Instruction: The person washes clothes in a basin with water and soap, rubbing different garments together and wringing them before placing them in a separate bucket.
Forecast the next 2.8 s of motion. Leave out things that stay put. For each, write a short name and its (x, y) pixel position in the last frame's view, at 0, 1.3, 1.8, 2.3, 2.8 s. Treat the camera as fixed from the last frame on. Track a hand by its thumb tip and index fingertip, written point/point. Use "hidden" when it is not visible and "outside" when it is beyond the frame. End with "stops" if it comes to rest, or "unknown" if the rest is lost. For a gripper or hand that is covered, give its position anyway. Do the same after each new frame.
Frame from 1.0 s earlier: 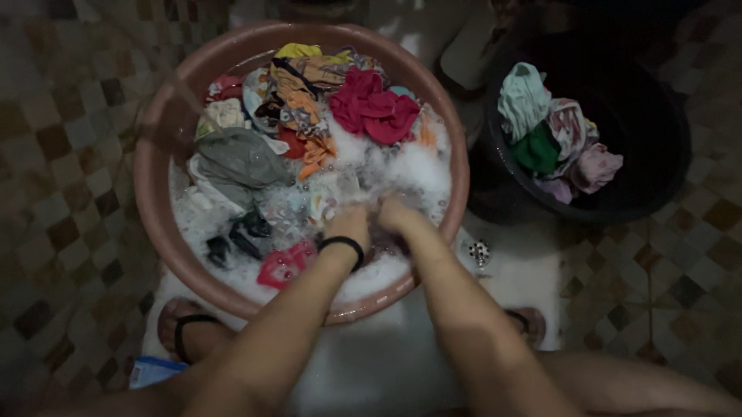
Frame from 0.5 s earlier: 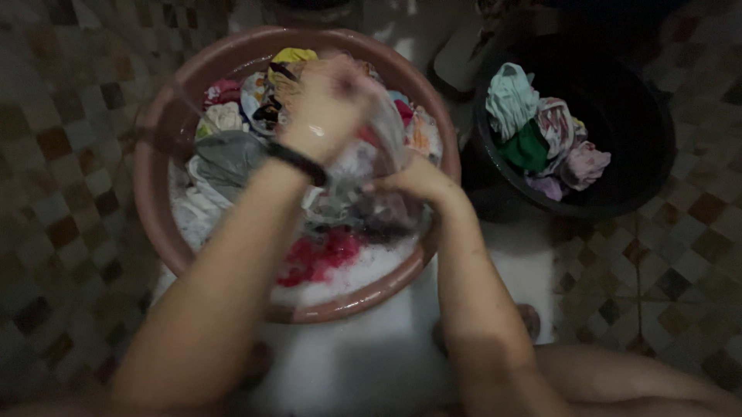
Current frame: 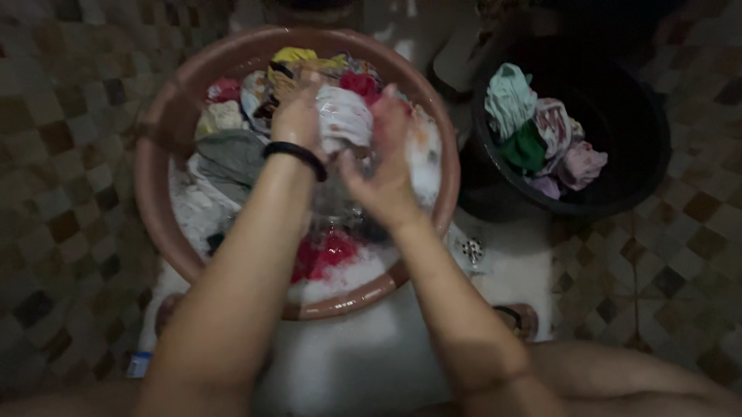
pale lavender-white garment: (343, 119) (535, 174) stops
white garment with green print: hidden hidden (357, 173) (337, 131) (377, 123)
left hand: (319, 74)/(332, 84) (373, 254)/(374, 237) (364, 140)/(365, 135) (315, 107)/(341, 113) (335, 112)/(366, 125)
right hand: (345, 161)/(375, 103) (350, 192)/(349, 187) (357, 199)/(356, 140) (338, 149)/(337, 109) (362, 124)/(369, 86)

